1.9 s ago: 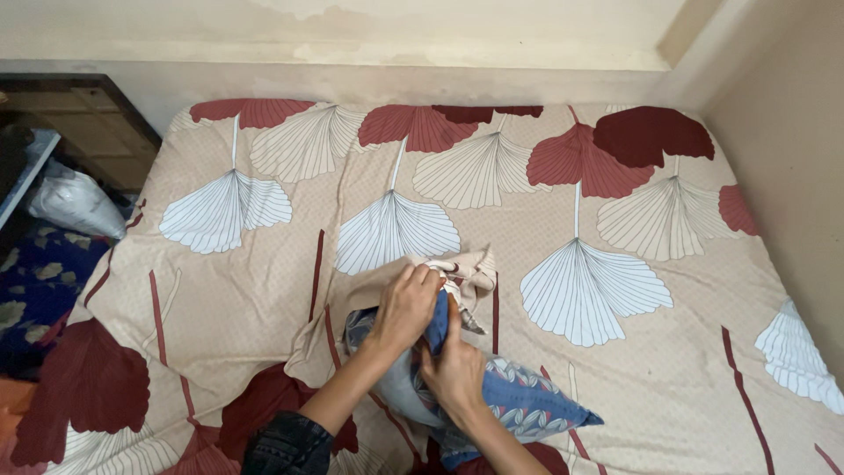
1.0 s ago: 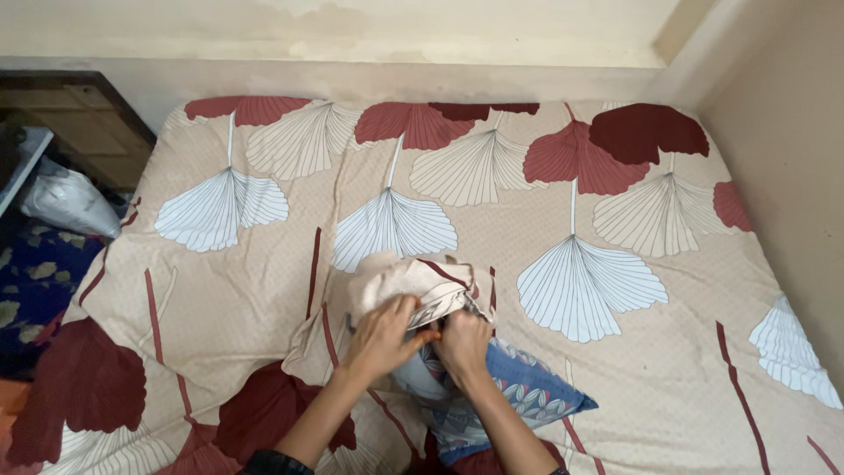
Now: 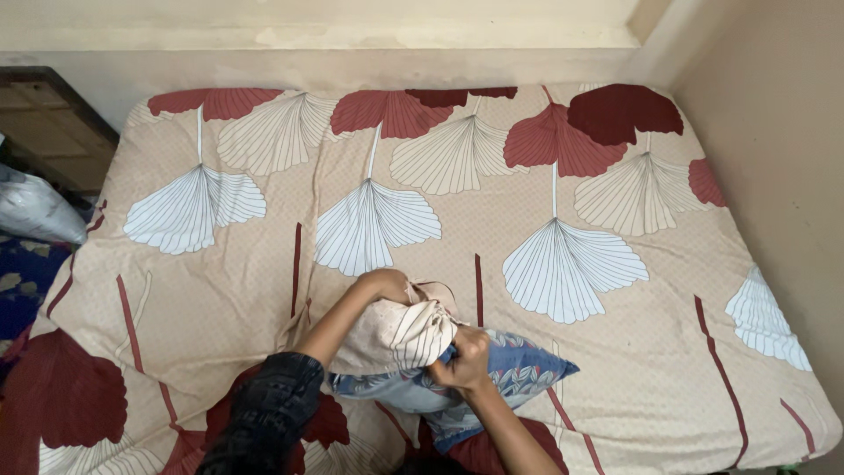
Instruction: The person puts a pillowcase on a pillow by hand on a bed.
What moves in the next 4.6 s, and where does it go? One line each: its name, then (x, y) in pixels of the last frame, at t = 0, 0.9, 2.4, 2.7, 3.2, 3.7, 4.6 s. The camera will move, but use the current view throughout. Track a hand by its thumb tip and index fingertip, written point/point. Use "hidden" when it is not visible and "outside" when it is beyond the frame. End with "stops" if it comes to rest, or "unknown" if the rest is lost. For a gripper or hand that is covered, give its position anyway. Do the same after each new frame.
blue patterned pillow: (442, 393) (443, 388) (449, 383) (438, 394) (436, 411) (477, 399) (501, 398)
beige leaf-print pillowcase: (393, 332) (384, 309) (364, 287) (387, 271) (405, 273) (405, 273) (426, 293)
left hand: (416, 316)/(403, 303) (359, 243)/(362, 267) (411, 317)/(423, 305) (433, 286)/(448, 269) (432, 299)/(443, 287) (428, 303)/(437, 288) (447, 359)/(451, 349)
right hand: (430, 350)/(437, 343) (443, 321)/(442, 313) (418, 358)/(445, 315) (431, 342)/(444, 331) (415, 346)/(435, 314) (408, 343)/(419, 325) (459, 319)/(458, 316)

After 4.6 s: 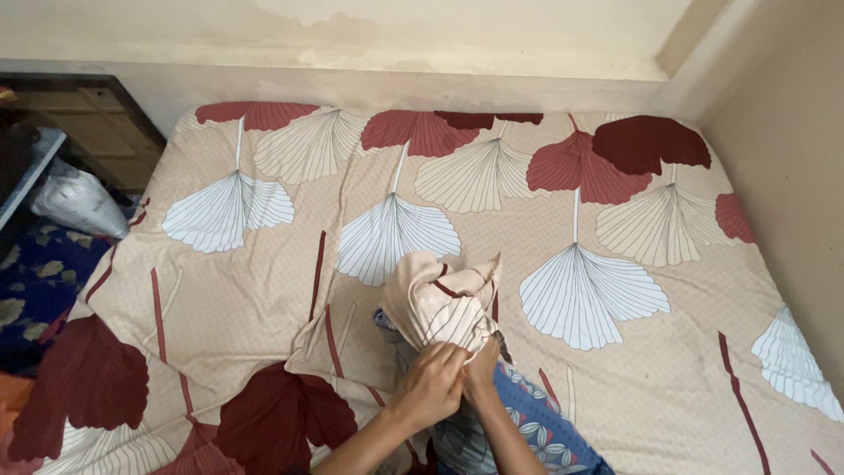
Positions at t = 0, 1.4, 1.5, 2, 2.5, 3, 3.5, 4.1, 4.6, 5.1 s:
blue patterned pillow: (508, 416) (482, 403) (481, 402) (477, 398) (472, 392) (472, 403) (472, 390) (496, 371) (484, 362) (467, 375)
beige leaf-print pillowcase: (439, 303) (484, 299) (481, 298) (466, 293) (459, 300) (463, 320) (481, 312) (392, 308) (415, 277) (375, 320)
left hand: (456, 370)/(461, 360) (467, 327)/(456, 288) (463, 317)/(457, 287) (436, 293)/(441, 290) (384, 307)/(387, 296) (390, 301)/(391, 284) (394, 320)/(408, 319) (409, 314)/(418, 312) (441, 276)/(444, 274) (416, 318)/(403, 326)
right hand: (470, 332)/(469, 329) (515, 336)/(510, 322) (513, 338)/(507, 327) (505, 338)/(500, 342) (509, 344)/(502, 344) (510, 374)/(505, 361) (558, 343)/(550, 341) (425, 408)/(443, 330) (493, 356)/(472, 309) (469, 361)/(454, 327)

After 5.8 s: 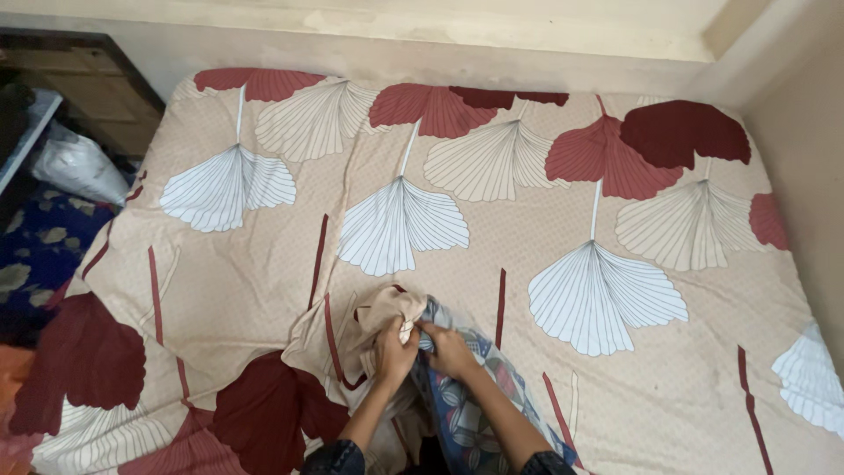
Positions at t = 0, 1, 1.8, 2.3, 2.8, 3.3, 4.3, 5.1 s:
blue patterned pillow: (464, 396) (510, 400) (471, 401) (448, 395) (458, 384) (464, 390) (475, 413) (445, 392)
beige leaf-print pillowcase: (382, 321) (430, 315) (401, 304) (374, 314) (375, 327) (374, 325) (460, 285) (424, 285)
left hand: (414, 329)/(407, 323) (475, 380)/(461, 364) (433, 327)/(427, 326) (403, 342)/(394, 341) (407, 352)/(406, 351) (411, 346)/(406, 342) (477, 401)/(442, 358) (423, 353)/(418, 352)
right hand: (429, 355)/(419, 319) (456, 342)/(458, 333) (442, 328)/(434, 323) (399, 350)/(395, 328) (393, 363)/(396, 362) (408, 369)/(413, 362) (438, 317)/(437, 307) (447, 347)/(445, 333)

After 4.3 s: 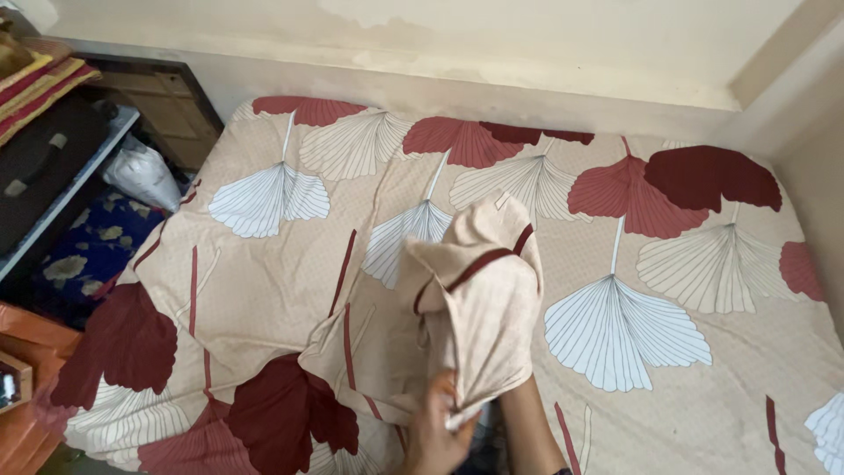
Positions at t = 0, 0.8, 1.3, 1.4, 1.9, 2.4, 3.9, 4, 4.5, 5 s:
blue patterned pillow: (483, 429) (455, 406) (470, 425) (465, 405) (455, 366) (482, 391) (475, 413) (487, 417) (449, 394) (465, 419)
beige leaf-print pillowcase: (477, 301) (443, 299) (443, 324) (433, 317) (403, 294) (391, 300) (376, 336) (380, 334) (460, 294) (471, 291)
left hand: (484, 412)/(454, 368) (437, 363)/(432, 362) (420, 406)/(415, 378) (400, 386)/(410, 377) (372, 373)/(357, 358) (420, 327)/(424, 302) (437, 367)/(440, 369) (446, 380)/(456, 380) (491, 441)/(492, 442) (361, 293)/(374, 274)
right hand: (454, 332)/(455, 322) (461, 363)/(460, 350) (508, 322)/(512, 292) (510, 320)/(506, 303) (472, 347)/(480, 335) (437, 376)/(445, 358) (402, 381)/(409, 360) (414, 377)/(420, 357) (476, 331)/(482, 315) (541, 320)/(552, 298)

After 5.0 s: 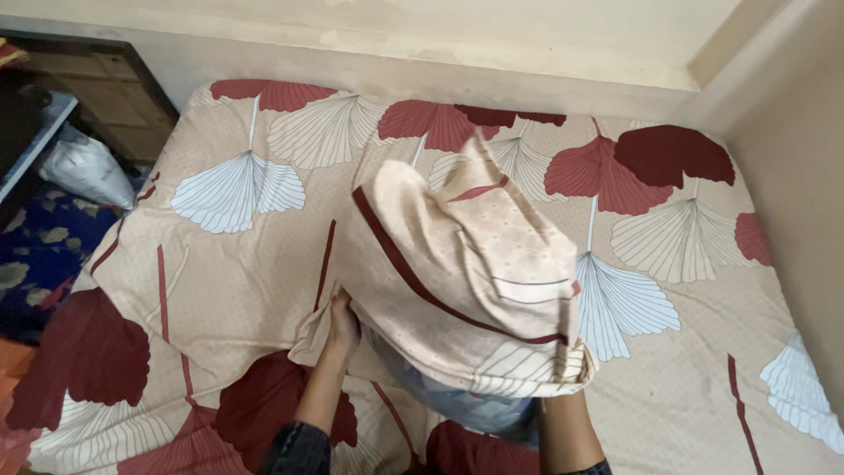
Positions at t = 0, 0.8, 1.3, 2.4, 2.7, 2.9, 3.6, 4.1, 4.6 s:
blue patterned pillow: (464, 402) (427, 382) (428, 390) (433, 388) (434, 395) (428, 384) hidden hidden (417, 362)
beige leaf-print pillowcase: (462, 277) (456, 311) (462, 314) (459, 313) (460, 316) (474, 306) (480, 286) (457, 306) (446, 283)
left hand: (349, 286)/(360, 266) (412, 334)/(404, 325) (439, 362)/(423, 341) (441, 368)/(437, 347) (441, 378)/(437, 355) (438, 365)/(419, 368) (391, 344)/(398, 331) (376, 386)/(370, 384) (410, 321)/(387, 335)
right hand: (532, 300)/(540, 279) (492, 328)/(515, 305) (464, 336)/(475, 309) unknown

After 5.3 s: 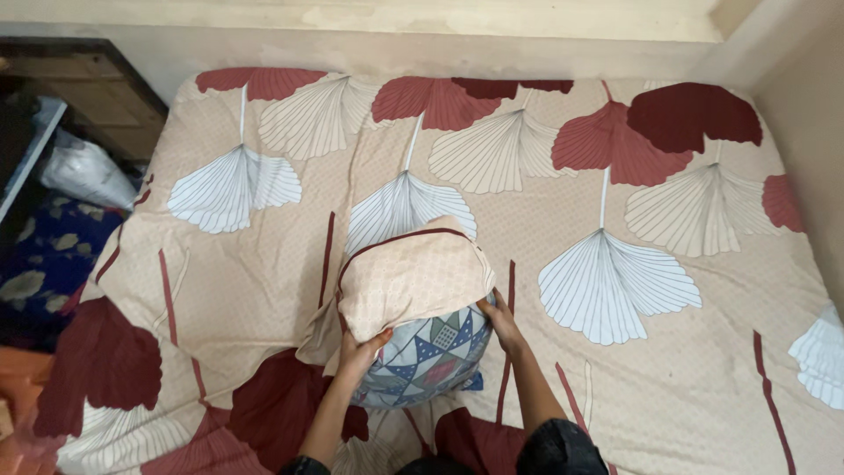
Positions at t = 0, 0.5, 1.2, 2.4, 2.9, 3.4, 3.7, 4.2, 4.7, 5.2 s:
blue patterned pillow: (422, 350) (413, 342) (498, 340) (483, 342) (462, 337) (407, 320) (387, 310) (378, 309) (400, 319) (436, 335)
beige leaf-print pillowcase: (413, 280) (385, 273) (380, 289) (391, 279) (363, 284) stops
left hand: (389, 332)/(383, 318) (359, 321)/(348, 309) (425, 326)/(414, 310) (421, 372)/(410, 317) (447, 342)/(427, 275) (394, 277)/(386, 260) (342, 253)/(335, 254) (300, 250)/(293, 247) (374, 262)/(366, 255) (469, 309)/(459, 274)
right hand: (479, 298)/(489, 285) (452, 289)/(463, 288) (430, 347)/(429, 328) (575, 358)/(574, 332) (519, 301)/(505, 277) (485, 297)/(495, 254) (481, 321)/(474, 314) (522, 299)/(515, 295) (507, 305)/(521, 277) (496, 291)/(494, 280)

